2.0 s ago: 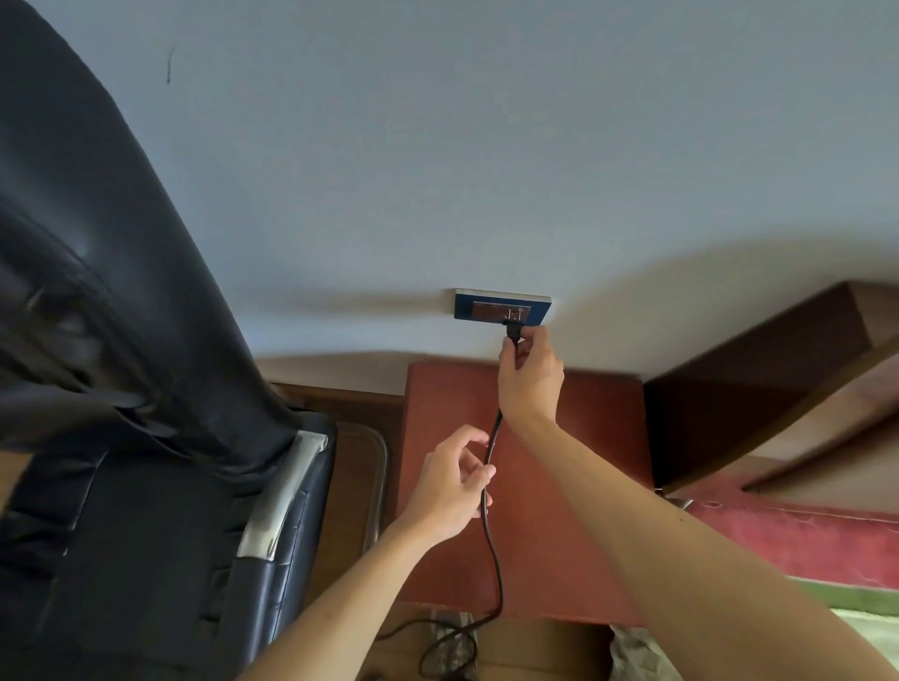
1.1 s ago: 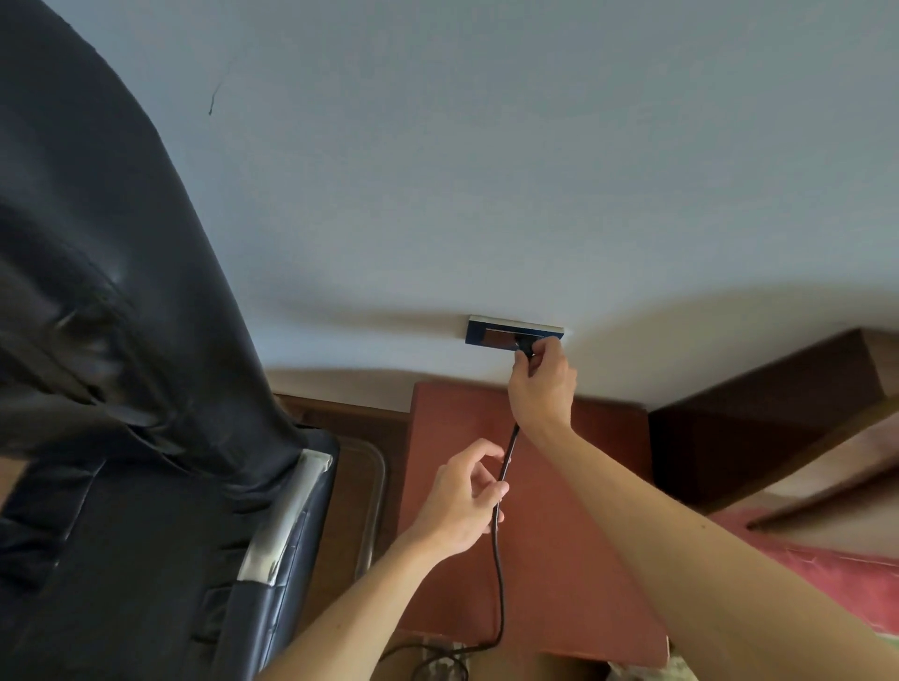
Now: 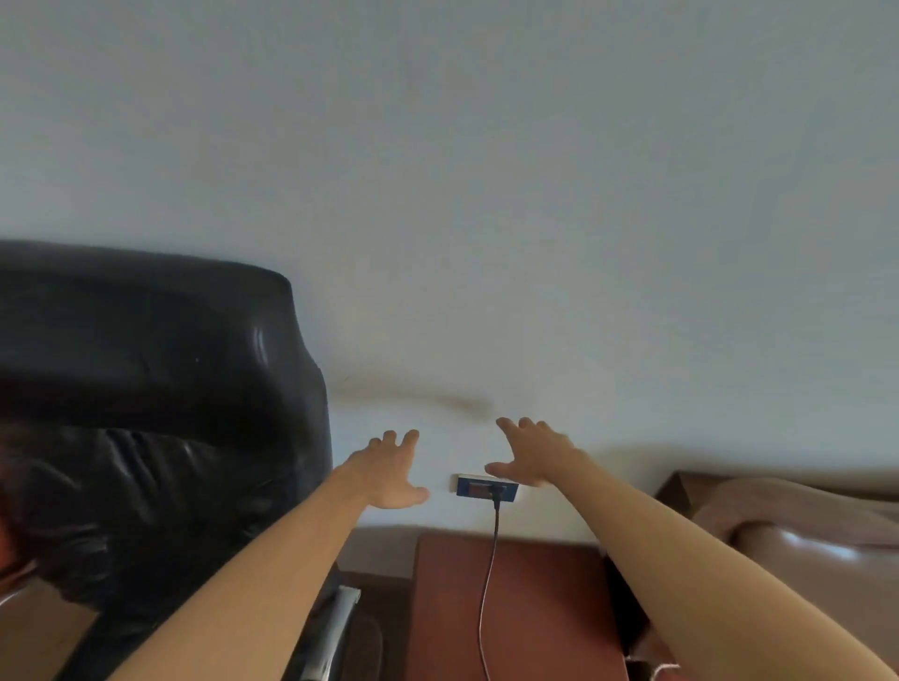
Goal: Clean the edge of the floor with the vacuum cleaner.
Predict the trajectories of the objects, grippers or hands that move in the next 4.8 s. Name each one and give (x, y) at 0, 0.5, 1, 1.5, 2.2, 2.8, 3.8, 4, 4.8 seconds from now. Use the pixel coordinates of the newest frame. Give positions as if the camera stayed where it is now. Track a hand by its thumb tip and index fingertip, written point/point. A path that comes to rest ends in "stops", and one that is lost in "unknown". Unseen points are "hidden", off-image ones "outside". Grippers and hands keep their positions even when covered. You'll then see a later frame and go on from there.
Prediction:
left hand: (428, 491)/(416, 429) (259, 523)/(258, 392) outside unknown
right hand: (487, 466)/(503, 425) (443, 471)/(478, 373) outside/(79, 374) unknown

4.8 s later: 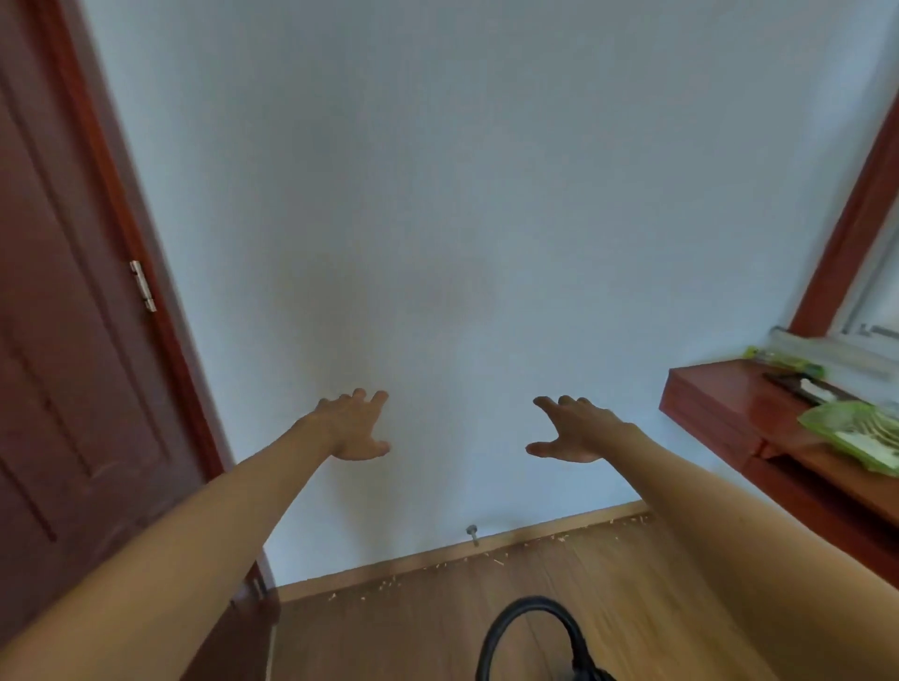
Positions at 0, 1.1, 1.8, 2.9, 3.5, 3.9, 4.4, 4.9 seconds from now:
black hose of the red vacuum cleaner: (492, 639) (492, 639) (492, 639) (492, 639) (492, 639) outside outside outside
left hand: (391, 443)/(383, 389) (618, 425)/(625, 391) (656, 542)/(688, 528) outside outside outside outside outside
right hand: (527, 445)/(537, 395) (753, 465)/(788, 439) (751, 651)/(819, 671) outside outside outside outside outside

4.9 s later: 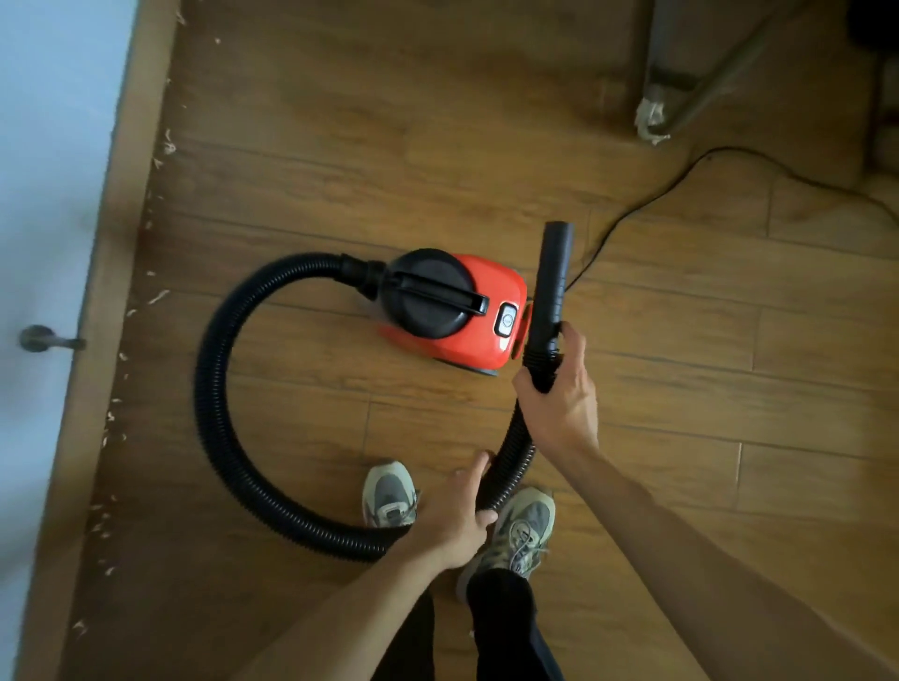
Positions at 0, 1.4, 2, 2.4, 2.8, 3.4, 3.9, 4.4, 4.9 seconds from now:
black hose of the red vacuum cleaner: (506, 470) (185, 478) (213, 490) (226, 467) (214, 453) (337, 376) (387, 348) (381, 355) (323, 369)
left hand: (496, 505)/(488, 447) (239, 494)/(134, 492) (235, 491)/(179, 461) (248, 464)/(185, 436) (254, 449)/(193, 418) (374, 373)/(323, 344) (417, 345)/(367, 318) (415, 354)/(367, 326) (360, 359)/(310, 338)
right hand: (524, 368)/(553, 322) (128, 462)/(90, 437) (150, 474)/(132, 458) (154, 450)/(146, 429) (219, 364)/(223, 363) (452, 338)/(484, 347) (451, 298)/(486, 311) (443, 284)/(477, 307) (294, 270)/(300, 236)

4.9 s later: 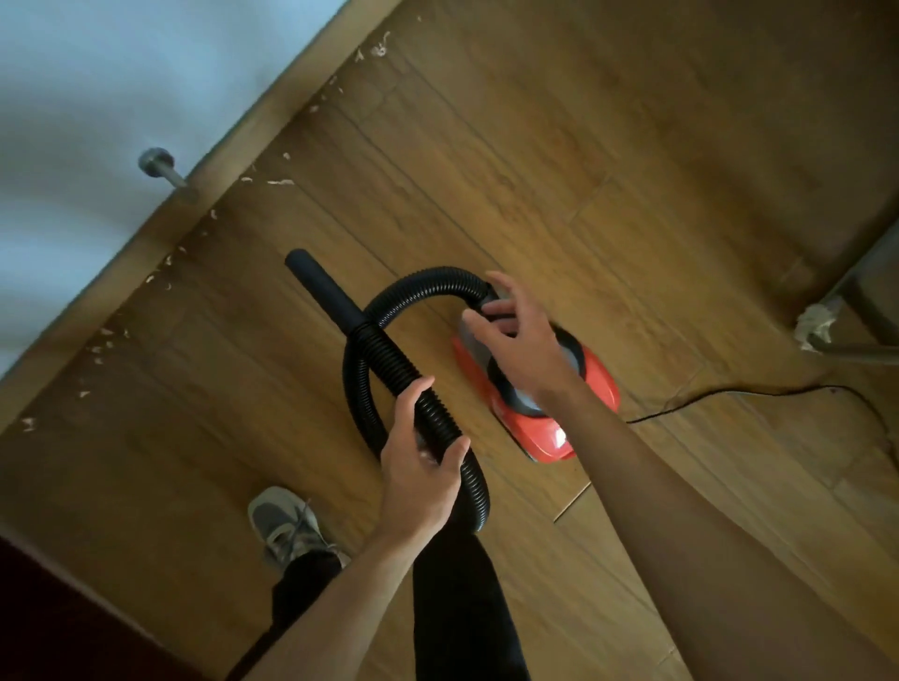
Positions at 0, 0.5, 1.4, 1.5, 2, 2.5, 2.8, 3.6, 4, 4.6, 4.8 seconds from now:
black hose of the red vacuum cleaner: (431, 418) (297, 438) (102, 548) (82, 557) (17, 569) (58, 515) (67, 501) (87, 499) (87, 483) (107, 462) (98, 455)
left hand: (471, 433)/(436, 379) (335, 453)/(288, 390) (120, 563)/(62, 522) (102, 568)/(37, 535) (30, 572)/outside (49, 522)/(12, 507) (52, 508)/(15, 497) (72, 507)/(42, 490) (70, 490)/(37, 469) (82, 471)/(56, 442) (74, 463)/(44, 436)
right hand: (466, 309)/(485, 272) (266, 393)/(216, 340) (52, 518)/(42, 475) (32, 528)/(23, 486) outside (8, 512)/(10, 485) (20, 500)/(17, 476) (54, 485)/(54, 461) (64, 464)/(55, 436) (87, 433)/(85, 403) (76, 426)/(74, 397)

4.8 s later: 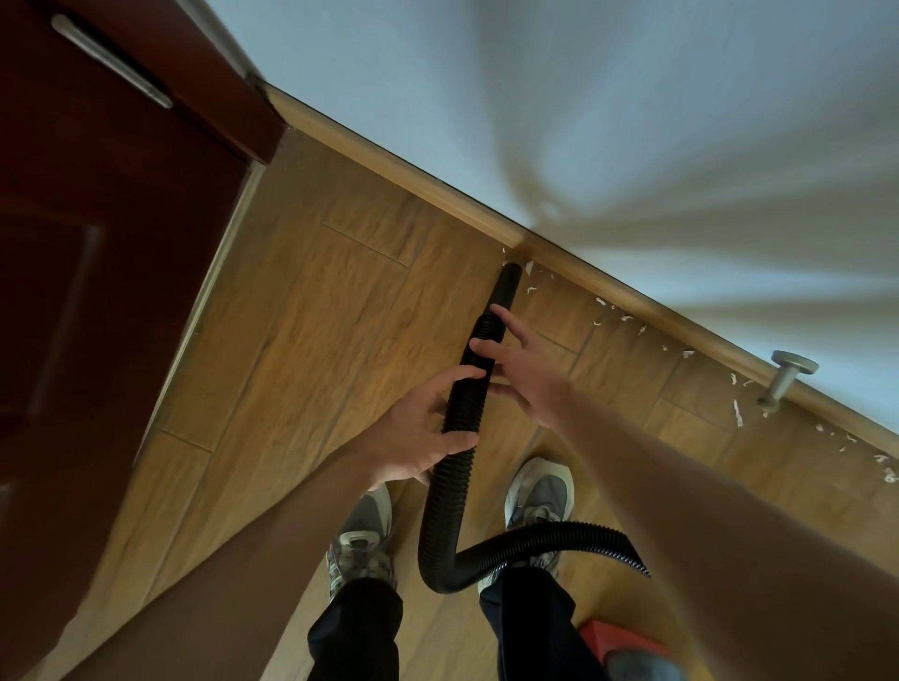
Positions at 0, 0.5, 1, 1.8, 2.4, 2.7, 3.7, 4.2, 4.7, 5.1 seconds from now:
black hose of the red vacuum cleaner: (462, 414) (470, 407) (503, 431) (518, 440) (536, 433) (561, 441) (615, 466) (648, 476) (681, 476) (699, 486)
left hand: (476, 435)/(488, 371) (485, 430)/(496, 366) (519, 456)/(537, 396) (537, 469)/(560, 411) (555, 461)/(584, 407) (579, 472)/(610, 420) (636, 500)/(673, 459) (672, 513)/(708, 474) (708, 511)/(744, 479) (724, 520)/(768, 496)
right hand: (471, 349)/(486, 308) (475, 341)/(488, 299) (523, 368)/(536, 332) (548, 382)/(564, 349) (562, 373)/(580, 339) (588, 387)/(607, 354) (650, 422)/(672, 391) (683, 436)/(705, 408) (719, 440)/(738, 413) (736, 450)/(755, 424)

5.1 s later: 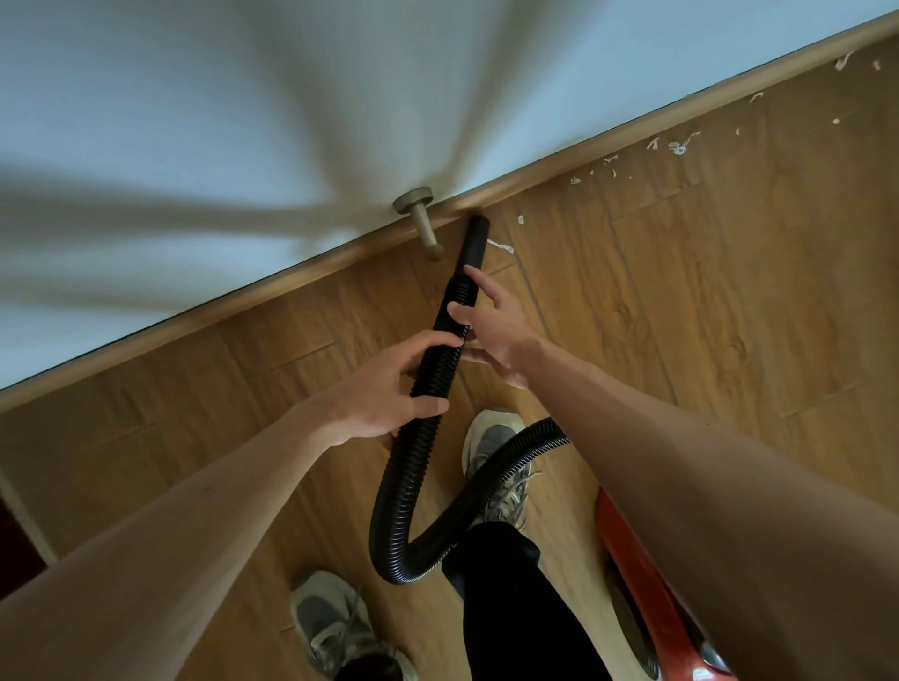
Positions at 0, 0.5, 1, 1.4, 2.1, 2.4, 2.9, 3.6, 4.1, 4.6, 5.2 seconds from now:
black hose of the red vacuum cleaner: (431, 382) (420, 413) (448, 397) (461, 374) (489, 348) (497, 341) (516, 312) (513, 280) (534, 269) (552, 270) (579, 276)
left hand: (446, 402)/(466, 343) (438, 435)/(458, 374) (466, 419)/(489, 361) (480, 395)/(502, 338) (510, 367)/(532, 311) (519, 364)/(544, 304) (540, 332)/(567, 277) (538, 299)/(566, 248) (556, 290)/(585, 238) (578, 290)/(606, 239) (599, 295)/(632, 248)
right hand: (449, 315)/(463, 268) (439, 343)/(454, 299) (472, 331)/(486, 287) (486, 309)/(500, 267) (517, 286)/(533, 249) (520, 278)/(538, 242) (535, 255)/(552, 224) (537, 231)/(554, 204) (561, 215)/(575, 189) (579, 216)/(596, 188) (608, 223)/(625, 197)

